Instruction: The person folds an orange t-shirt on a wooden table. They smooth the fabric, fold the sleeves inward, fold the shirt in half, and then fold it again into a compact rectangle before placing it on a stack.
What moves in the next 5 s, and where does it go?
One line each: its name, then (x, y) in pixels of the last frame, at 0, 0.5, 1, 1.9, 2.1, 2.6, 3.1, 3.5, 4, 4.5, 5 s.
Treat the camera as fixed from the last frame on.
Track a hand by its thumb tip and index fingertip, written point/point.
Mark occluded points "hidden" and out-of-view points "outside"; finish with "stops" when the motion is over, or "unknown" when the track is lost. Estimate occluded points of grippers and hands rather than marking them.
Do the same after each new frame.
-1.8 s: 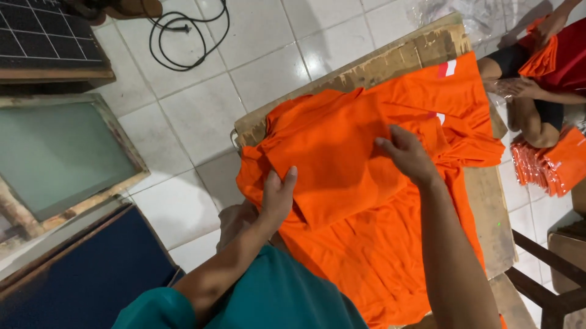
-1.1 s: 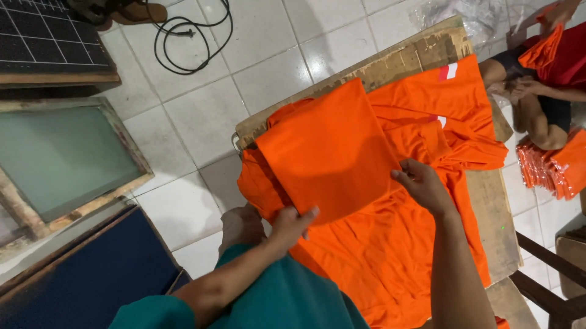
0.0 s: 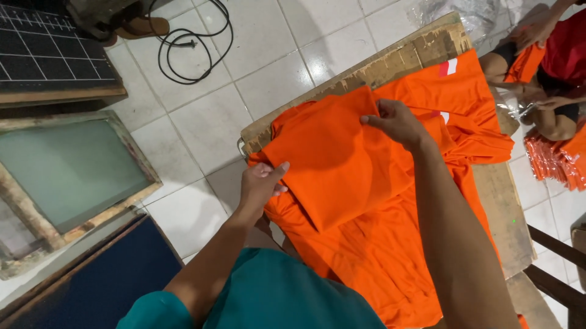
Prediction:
folded orange polo shirt: (337, 160) (368, 176) (399, 272) (397, 273) (384, 270) (379, 261) (381, 260) (395, 261) (384, 257) (383, 255) (404, 271)
left hand: (288, 164)/(279, 169) (313, 179)/(304, 176) (340, 277)/(342, 269) (356, 268)/(361, 253) (363, 257)/(369, 247) (367, 279)/(372, 269) (364, 281)/(365, 267) (397, 274)/(402, 260) (433, 247)/(427, 245) (419, 220)/(413, 211) (436, 250)/(432, 243)
right hand: (363, 122)/(375, 121) (427, 164)/(432, 159) outside/(426, 325) (452, 290)/(457, 290) (442, 285)/(446, 284) (387, 284)/(390, 274) (406, 280)/(415, 270) (417, 262)/(436, 255) (414, 262)/(415, 259) (425, 272)/(422, 272) (430, 264)/(448, 252)

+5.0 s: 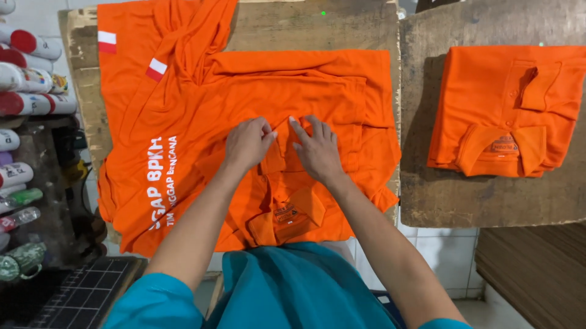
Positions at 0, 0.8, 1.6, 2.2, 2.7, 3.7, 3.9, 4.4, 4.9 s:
folded orange polo shirt: (279, 181) (264, 190) (269, 184) stops
left hand: (274, 139)/(269, 137) (275, 230)/(275, 219) (273, 214)/(271, 212) (270, 208)/(270, 209) stops
right hand: (296, 146)/(293, 122) (291, 181)/(285, 166) (285, 202)/(285, 197) (283, 202)/(283, 203) (285, 198)/(284, 201) (284, 195)/(287, 200) (286, 194)/(287, 199) (283, 199)/(286, 202) (284, 200)/(289, 200)

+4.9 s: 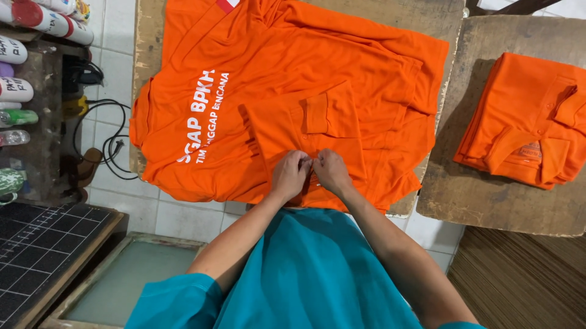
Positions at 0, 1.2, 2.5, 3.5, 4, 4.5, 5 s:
folded orange polo shirt: (304, 143) (306, 144) (578, 145) (532, 123) (543, 122) stops
left hand: (310, 162)/(309, 163) (269, 181)/(260, 174) (528, 139)/(510, 132) (458, 151)/(446, 142) (374, 189)/(366, 176) (259, 205)/(260, 196) (168, 191)/(151, 183)
right hand: (315, 162)/(318, 164) (367, 160)/(372, 152) outside (577, 150)/(568, 155) (571, 144)/(561, 158) (419, 186)/(427, 179) (369, 204)/(376, 201)

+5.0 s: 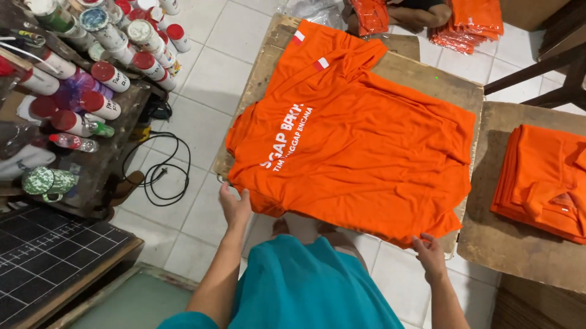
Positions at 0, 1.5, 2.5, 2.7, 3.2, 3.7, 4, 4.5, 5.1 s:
left hand: (244, 189)/(227, 183) (244, 181)/(242, 185) (240, 191)/(238, 197) (240, 191)/(237, 199) (238, 193)/(235, 198) (233, 193)/(233, 199) (231, 198)/(233, 208) (240, 210)/(240, 218) (253, 190)/(249, 193)
right hand: (414, 235)/(418, 236) (413, 229)/(424, 239) (414, 237)/(415, 240) (415, 237)/(418, 243) (413, 240)/(421, 251) (413, 239)/(422, 248) (414, 243)/(415, 251) (416, 247)/(419, 250) (410, 229)/(412, 224)

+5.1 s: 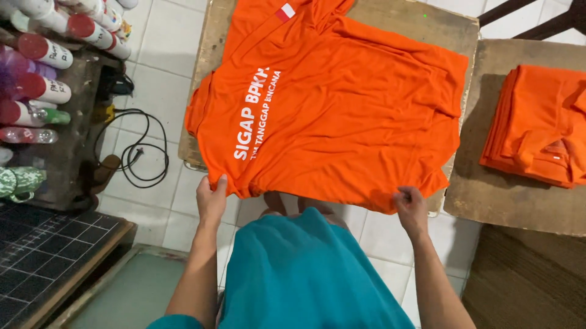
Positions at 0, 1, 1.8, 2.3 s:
left hand: (225, 176)/(221, 178) (213, 150)/(210, 154) (245, 170)/(246, 158) (193, 167)/(194, 174)
right hand: (395, 194)/(399, 188) (421, 177)/(419, 183) (346, 247)/(343, 249) (360, 236)/(358, 239)

